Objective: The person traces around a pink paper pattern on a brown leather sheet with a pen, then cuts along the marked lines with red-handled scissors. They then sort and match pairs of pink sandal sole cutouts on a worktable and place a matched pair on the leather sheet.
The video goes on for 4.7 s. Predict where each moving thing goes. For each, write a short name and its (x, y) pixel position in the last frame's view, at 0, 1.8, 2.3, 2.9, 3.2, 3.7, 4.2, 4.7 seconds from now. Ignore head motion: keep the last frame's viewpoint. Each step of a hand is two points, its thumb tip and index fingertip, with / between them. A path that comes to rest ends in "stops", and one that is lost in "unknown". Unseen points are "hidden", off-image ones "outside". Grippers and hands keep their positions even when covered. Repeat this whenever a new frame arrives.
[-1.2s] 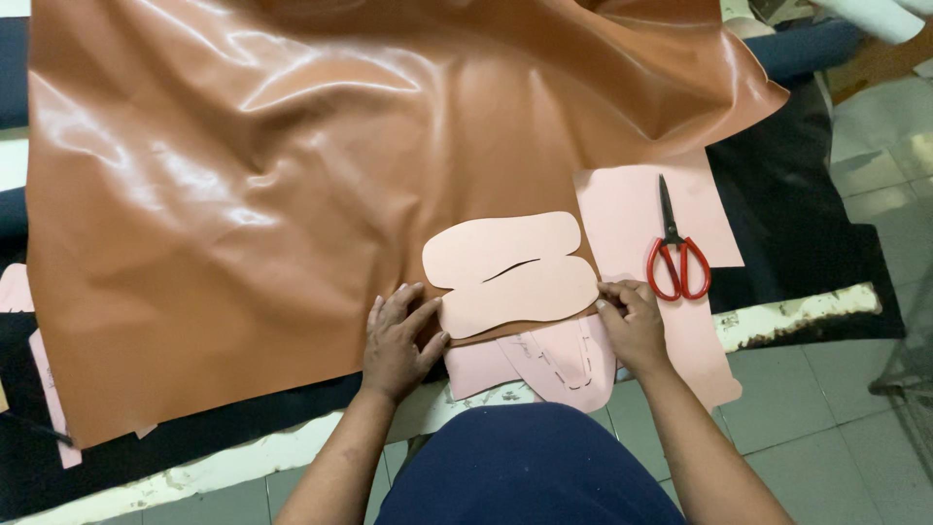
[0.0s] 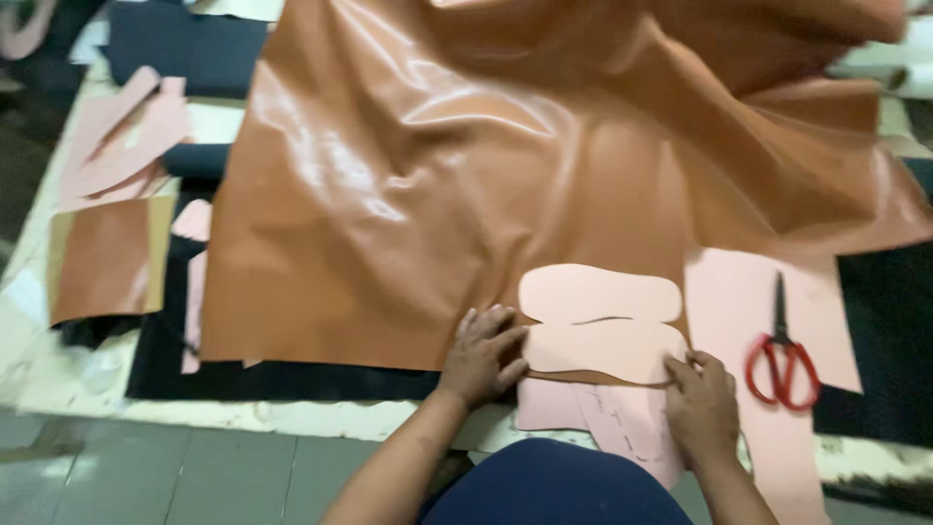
brown leather sheet: (510, 160) (510, 160) (510, 160) (510, 160) (510, 160) (469, 187) stops
left hand: (525, 363)/(522, 330) (458, 378)/(461, 351) (376, 400)/(371, 370) (343, 397)/(336, 370) (337, 383)/(324, 361) (332, 380)/(317, 354) (364, 374)/(362, 349) (410, 367)/(423, 351)
right hand: (669, 378)/(666, 353) (647, 312)/(663, 295) (475, 370)/(472, 324) (542, 412)/(580, 375) (554, 416)/(587, 385) (605, 355)/(640, 352) (660, 331)/(695, 336) (651, 355)/(721, 349)

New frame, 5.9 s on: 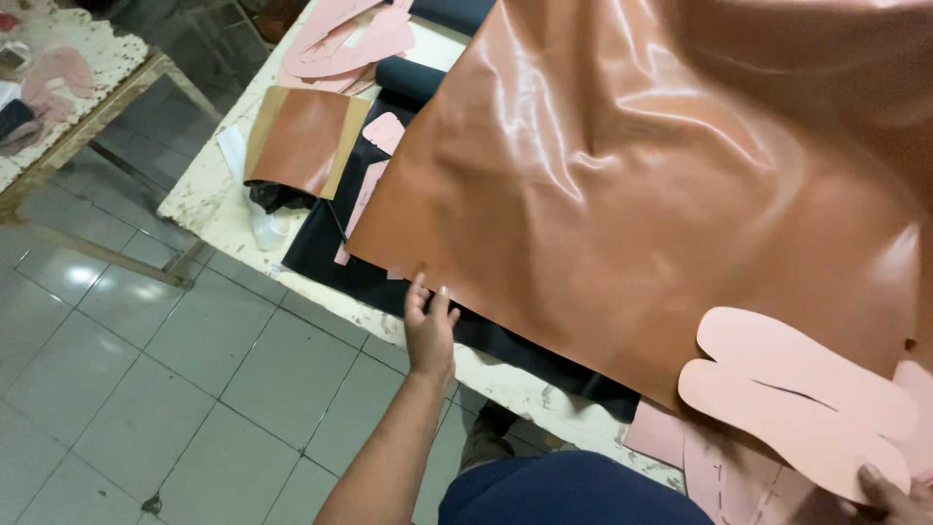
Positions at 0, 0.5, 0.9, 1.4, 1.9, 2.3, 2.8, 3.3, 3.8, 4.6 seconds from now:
brown leather sheet: (678, 175) (671, 156) (691, 161) (702, 158) (692, 157) (691, 187) stops
pink double-sole paper pattern: (795, 394) (775, 389) (781, 393) (746, 378) (746, 378) (746, 378) (746, 378) (718, 385) (713, 385) (720, 379)
thin gold pen refill: hidden hidden (441, 224) (441, 224) (441, 224) hidden hidden hidden hidden (573, 370)
left hand: (439, 287)/(424, 271) (512, 267)/(522, 245) (575, 295)/(593, 276) (579, 330)/(590, 304) (461, 263)/(460, 253) (437, 226)/(432, 222) (434, 196)/(416, 204) (426, 199)/(404, 203) (427, 201)/(407, 206) (550, 363)/(556, 359)
right hand: (854, 439)/(860, 427) (815, 405)/(865, 406) (805, 408)/(863, 406) (650, 378)/(673, 325) (575, 316)/(578, 282) (583, 356)/(599, 310) (662, 400)/(687, 364) (728, 455)/(772, 435) (720, 456)/(763, 434) (625, 435)/(639, 381)

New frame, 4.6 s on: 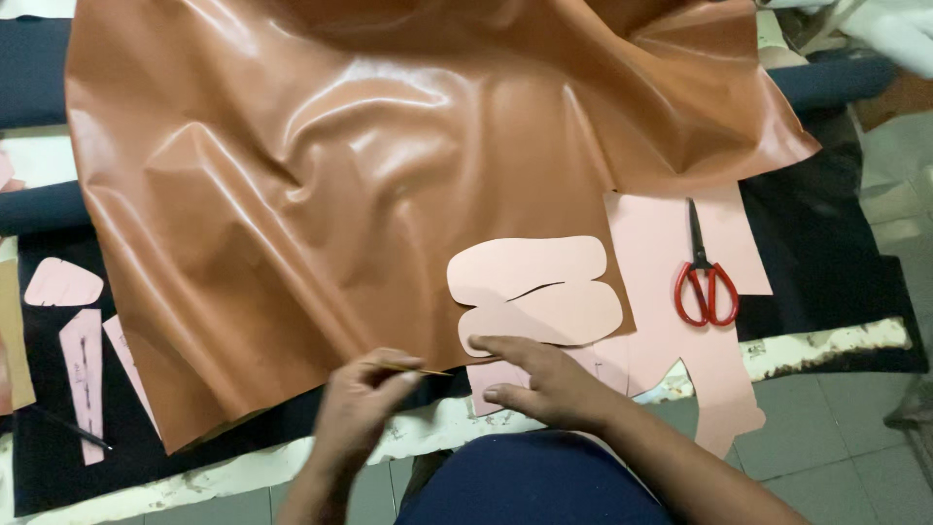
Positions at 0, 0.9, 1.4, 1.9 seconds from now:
thin gold pen refill: (423, 370) (626, 302) (624, 305) (629, 299)
left hand: (402, 378)/(407, 369) (456, 350)/(450, 315) stops
right hand: (496, 392)/(481, 338) (611, 318)/(616, 298) stops

